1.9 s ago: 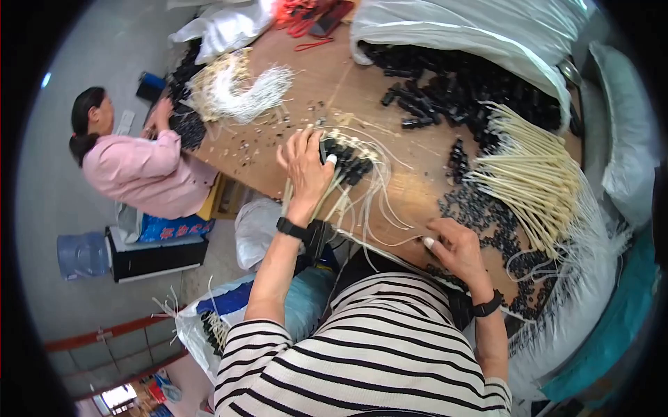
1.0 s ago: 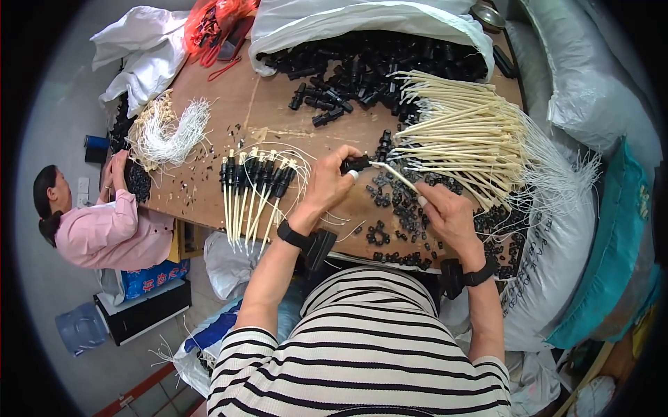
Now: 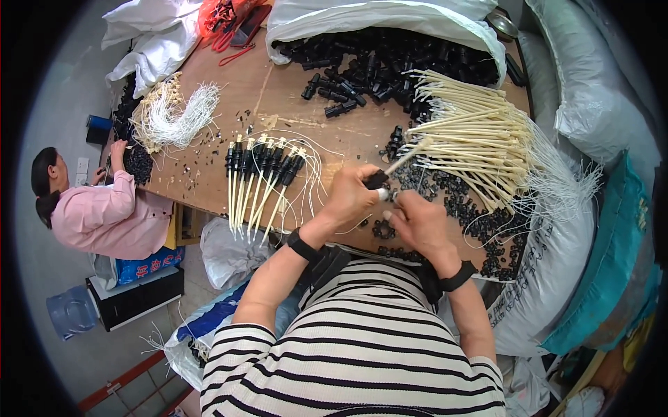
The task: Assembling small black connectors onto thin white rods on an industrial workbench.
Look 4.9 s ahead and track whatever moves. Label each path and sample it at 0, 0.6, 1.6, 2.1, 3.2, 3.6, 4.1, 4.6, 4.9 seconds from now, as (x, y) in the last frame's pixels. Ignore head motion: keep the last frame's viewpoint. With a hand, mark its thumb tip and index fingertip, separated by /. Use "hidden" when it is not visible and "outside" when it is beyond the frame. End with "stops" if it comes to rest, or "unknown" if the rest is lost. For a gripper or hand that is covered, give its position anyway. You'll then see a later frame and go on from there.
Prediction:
black connector: (375, 180) (375, 188) (377, 198) hidden (390, 193) (405, 205) (339, 180) (279, 160) hidden
thin cream rod with string: (397, 165) (393, 181) (427, 203) (436, 208) (405, 200) (421, 201) (399, 203) (274, 181) hidden
left hand: (385, 193)/(389, 181) (365, 194)/(380, 178) (380, 200)/(386, 188) (382, 203)/(392, 197) (392, 196)/(398, 188) (401, 211)/(414, 190) (387, 209)/(397, 195) (277, 162)/(269, 145) (392, 146)/(398, 132)
right hand: (393, 211)/(399, 204) (409, 202)/(407, 192) (400, 207)/(394, 193) (396, 211)/(393, 204) (404, 198)/(403, 196) (426, 197)/(422, 190) (401, 203)/(406, 199) (385, 211)/(384, 190) (476, 183)/(477, 180)

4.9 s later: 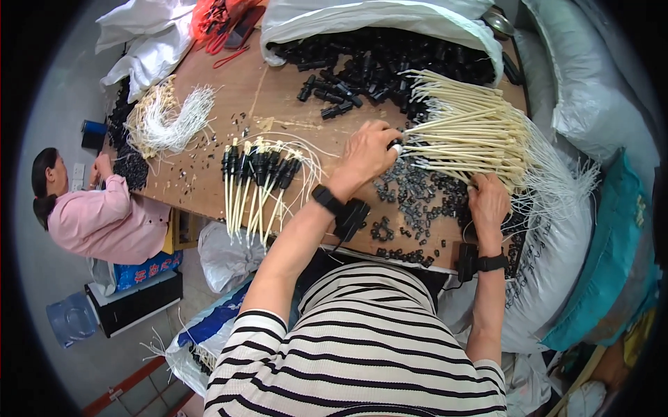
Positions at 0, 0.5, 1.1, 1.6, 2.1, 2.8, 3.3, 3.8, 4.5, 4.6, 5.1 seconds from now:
black connector: (395, 142) (372, 161) (398, 198) (387, 194) (378, 191) (392, 209) (378, 203) (388, 204) (402, 204) stops
thin cream rod with string: (464, 179) (412, 181) (422, 206) (371, 208) (392, 183) (361, 207) (345, 205) (329, 203) (376, 199) (376, 199) (353, 192)
left hand: (391, 149)/(397, 134) (367, 168)/(384, 154) (379, 197)/(407, 185) (396, 211)/(401, 199) (380, 198)/(383, 187) (379, 212)/(394, 195) (384, 207)/(386, 196) (374, 207)/(385, 204) (357, 159)/(361, 144) (357, 158)/(362, 143) (402, 196)/(406, 186)
right hand: (475, 185)/(475, 181) (434, 202)/(427, 186) (431, 201)/(436, 200) (415, 203)/(416, 196) (398, 213)/(398, 203) (401, 211)/(400, 202) (399, 208)/(397, 200) (395, 215)/(389, 206) (413, 200)/(412, 199) (412, 200)/(411, 200) (409, 196)/(406, 194)

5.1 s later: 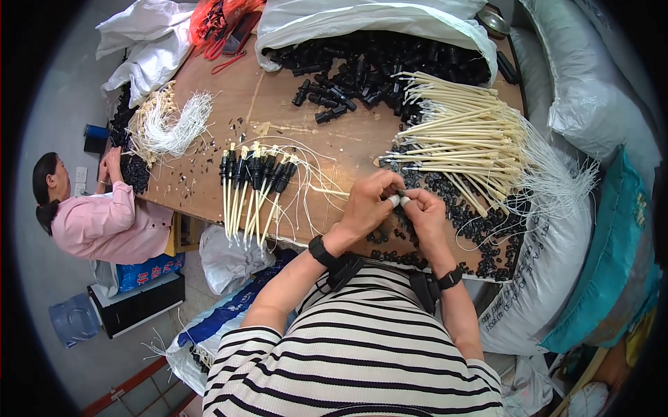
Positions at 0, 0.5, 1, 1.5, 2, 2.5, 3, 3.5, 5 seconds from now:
black connector: (397, 201) (387, 198) (392, 202) (378, 193) (278, 179) hidden hidden hidden hidden
thin cream rod with string: (347, 195) (340, 204) (339, 207) (316, 204) (266, 205) hidden hidden hidden hidden
black connector: (330, 114) (330, 114) (330, 114) (330, 114) (330, 114) (343, 144) (364, 196) (360, 181) hidden
thin cream rod with string: hidden hidden hidden hidden hidden (441, 185) (398, 209) (371, 171) (363, 219)
left hand: (395, 198)/(399, 188) (389, 199)/(391, 192) (385, 209)/(397, 194) (360, 198)/(368, 185) (320, 151)/(326, 125) (339, 147)/(343, 136) (365, 199)/(377, 184) (360, 184)/(367, 179) (367, 202)/(371, 196)
right hand: (403, 198)/(400, 195) (400, 202)/(399, 199) (413, 212)/(406, 199) (385, 197)/(389, 184) (403, 206)/(405, 191) (448, 196)/(450, 190) (414, 220)/(410, 208) (412, 215)/(417, 210) (392, 213)/(388, 205)

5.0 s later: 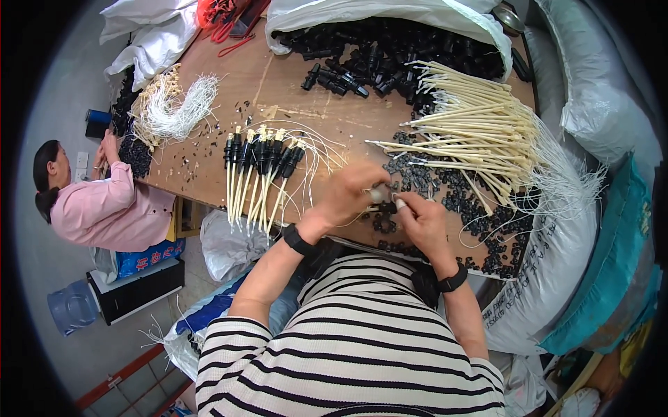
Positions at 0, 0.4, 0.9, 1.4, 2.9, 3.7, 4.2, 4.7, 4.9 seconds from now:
black connector: hidden (395, 212) (396, 202) (397, 191) (287, 158) hidden hidden hidden hidden
thin cream rod with string: (371, 208) (371, 213) (342, 210) (339, 196) (267, 173) hidden hidden hidden hidden
black connector: hidden hidden hidden hidden hidden (353, 116) (370, 157) hidden hidden
thin cream rod with string: hidden hidden hidden hidden hidden (457, 157) (406, 173) (429, 195) (415, 191)
left hand: (376, 191)/(381, 185) (372, 180)/(379, 167) (399, 197)/(411, 196) (388, 189)/(399, 177) (289, 161)/(288, 149) (350, 120)/(354, 110) (371, 164)/(383, 150) (386, 181)/(401, 175) (381, 192)/(392, 180)
right hand: (401, 203)/(397, 195) (407, 203)/(405, 203) (404, 197)/(402, 194) (405, 199)/(406, 194) (403, 182)/(403, 161) (470, 168)/(467, 157) (423, 190)/(417, 175) (451, 188)/(454, 177) (437, 185)/(439, 175)

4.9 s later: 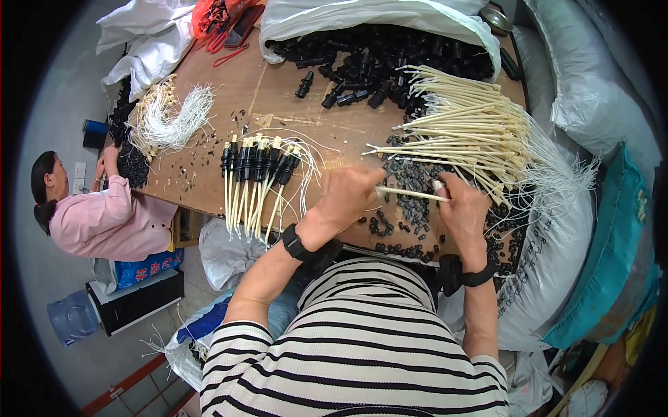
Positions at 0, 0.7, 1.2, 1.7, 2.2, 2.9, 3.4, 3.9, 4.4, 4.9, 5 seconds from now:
black connector: hidden hidden (373, 183) (381, 194) (383, 204) (391, 211) (392, 196) (400, 207) (394, 201) (261, 160) (237, 149)
thin cream rod with string: (410, 193) (369, 203) (392, 170) (370, 194) (368, 201) (367, 211) (342, 202) (414, 203) (331, 205) (246, 189) (232, 184)
left hand: (377, 195)/(387, 183) (389, 210)/(405, 194) (380, 193)/(385, 183) (366, 201)/(383, 185) (375, 206)/(388, 190) (366, 185)/(383, 166) (386, 195)/(399, 175) (389, 209)/(403, 193) (380, 207)/(391, 194) (255, 162)/(254, 153) (237, 157)/(232, 148)
right hand: (432, 186)/(433, 176) (414, 187)/(415, 169) (393, 211)/(392, 196) (398, 200)/(397, 193) (391, 213)/(390, 202) (402, 205)/(399, 204) (398, 198)/(394, 195) (421, 202)/(414, 197) (395, 205)/(400, 198) (373, 205)/(370, 198) (357, 221)/(353, 213)

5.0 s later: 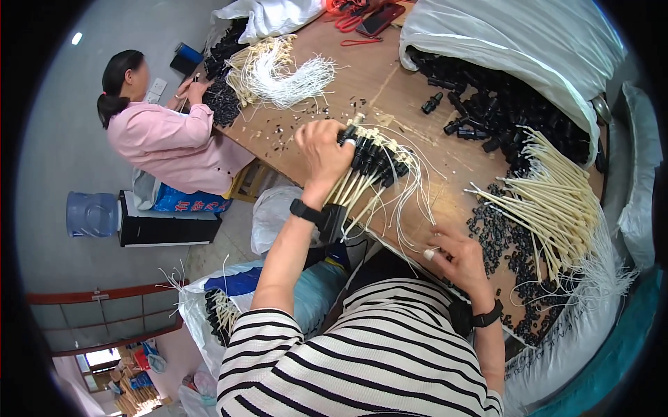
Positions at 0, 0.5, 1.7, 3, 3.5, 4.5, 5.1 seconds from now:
black connector: hidden hidden hidden (464, 184) (465, 196) (468, 222) (468, 233)
thin cream rod with string: hidden hidden hidden (499, 225) (466, 228) (490, 217) (476, 235)
left hand: (344, 142)/(343, 131) (350, 168)/(344, 147) (409, 192)/(421, 178) (459, 191)/(472, 179) (472, 241)/(490, 240) (469, 232)/(474, 226) (451, 231)/(471, 224)
right hand: (438, 248)/(437, 239) (444, 249)/(442, 241) (470, 225)/(469, 213) (508, 250)/(510, 235) (495, 251)/(500, 238) (480, 244)/(482, 232) (479, 242)/(480, 235)

